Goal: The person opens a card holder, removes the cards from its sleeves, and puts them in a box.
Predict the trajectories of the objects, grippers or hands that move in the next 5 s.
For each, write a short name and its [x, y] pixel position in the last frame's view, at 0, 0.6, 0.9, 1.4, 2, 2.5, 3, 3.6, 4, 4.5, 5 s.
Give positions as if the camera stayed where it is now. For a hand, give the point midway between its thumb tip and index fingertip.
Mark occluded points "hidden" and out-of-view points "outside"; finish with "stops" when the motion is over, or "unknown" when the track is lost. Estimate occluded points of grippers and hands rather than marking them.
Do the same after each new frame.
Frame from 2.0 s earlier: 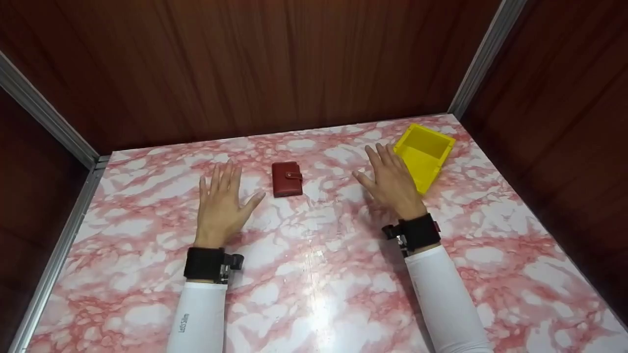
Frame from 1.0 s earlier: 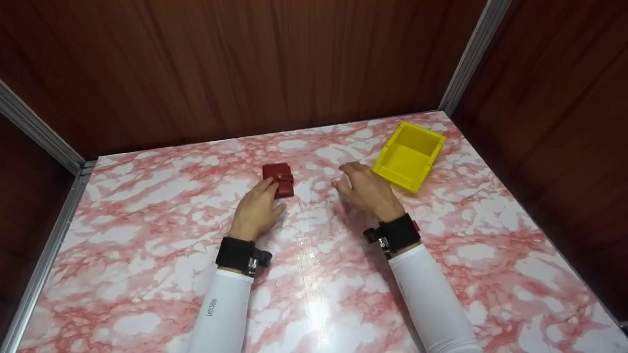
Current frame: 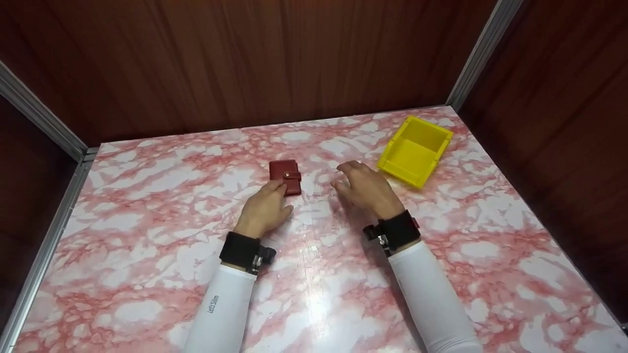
red leather card holder: [286, 177] [293, 194] [294, 194] [297, 200] [305, 218] stops
left hand: [293, 193] [301, 206] [293, 188] [300, 199] [307, 219] [292, 206] [293, 216] stops
right hand: [340, 172] [338, 175] [336, 175] [332, 179] [327, 185] [321, 198] [311, 210] stops

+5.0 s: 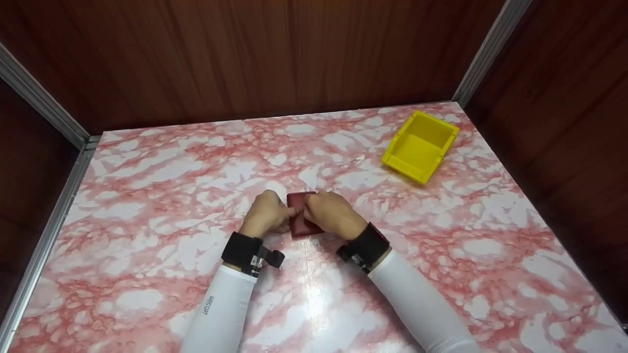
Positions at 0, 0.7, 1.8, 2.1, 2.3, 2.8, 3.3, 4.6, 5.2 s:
red leather card holder: [305, 214] [306, 214] [306, 209] [307, 210] [306, 209] [306, 208] [305, 206] [300, 211] [290, 212]
left hand: [295, 210] [296, 210] [298, 206] [298, 206] [298, 205] [303, 197] [321, 206] [286, 193] [265, 204]
right hand: [313, 207] [314, 207] [342, 197] [346, 199] [341, 200] stops

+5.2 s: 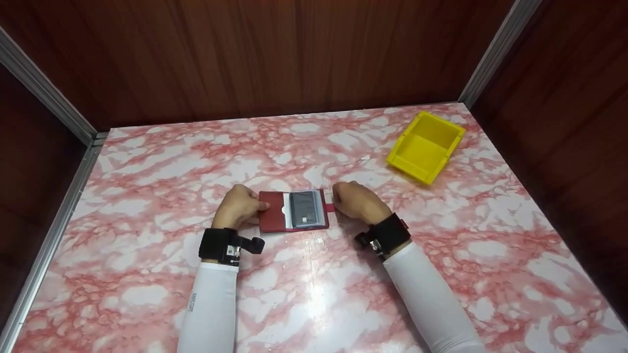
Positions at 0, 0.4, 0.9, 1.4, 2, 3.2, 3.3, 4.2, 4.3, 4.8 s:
left hand: [270, 203] [269, 205] [269, 203] [278, 203] [288, 203] [291, 206] stops
right hand: [341, 199] [341, 200] [341, 199] [341, 199] [325, 198] [316, 209] [315, 209] [315, 206] [313, 207] [309, 212]

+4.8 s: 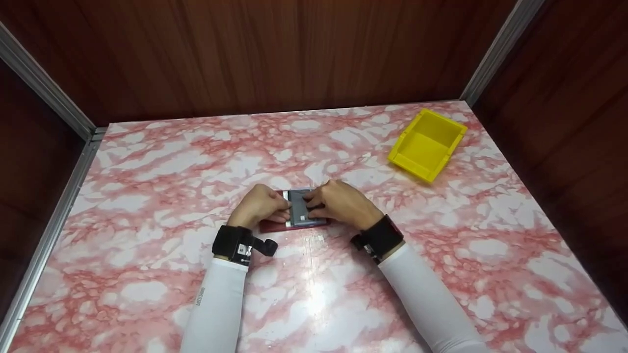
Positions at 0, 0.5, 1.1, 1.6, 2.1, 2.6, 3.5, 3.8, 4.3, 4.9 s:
black card with chip: [301, 207] [299, 207] [297, 208] [296, 207] [294, 208] [291, 207] [287, 208] [284, 207] [277, 205] [290, 196]
left hand: [295, 203] [292, 204] [293, 200] [292, 199] [291, 199] [290, 200] [284, 201] [281, 201] [275, 198] [288, 189]

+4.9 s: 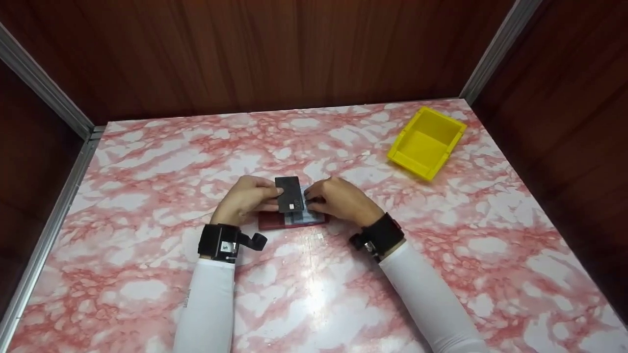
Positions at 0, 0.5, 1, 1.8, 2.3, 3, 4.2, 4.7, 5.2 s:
black card with chip: [289, 194] [298, 186] [304, 185] [389, 124] [426, 144] [414, 155] [419, 151] stops
left hand: [287, 188] [297, 180] [300, 180] [299, 190] [299, 193] [299, 194] [286, 188] [283, 198] [282, 199]
right hand: [311, 200] [317, 184] [318, 185] [398, 130] [437, 142] [430, 153] [361, 162] [319, 204] [315, 204]

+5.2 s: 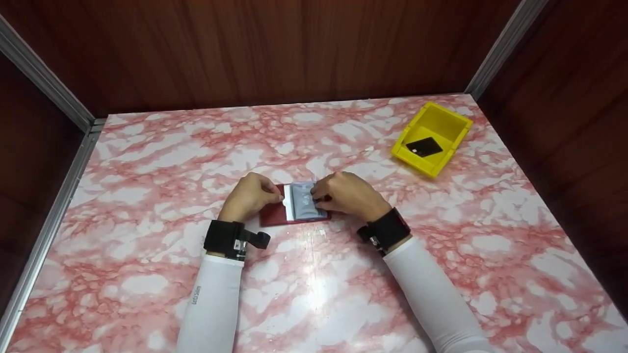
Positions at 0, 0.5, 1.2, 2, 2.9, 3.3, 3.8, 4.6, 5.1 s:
left hand: [285, 194] [285, 195] [285, 196] [280, 190] [276, 184] [292, 187] [288, 196] [295, 197] [295, 197]
right hand: [318, 200] [315, 203] [306, 190] [297, 208] [296, 212] [296, 212] [315, 194] [319, 200] [318, 199]

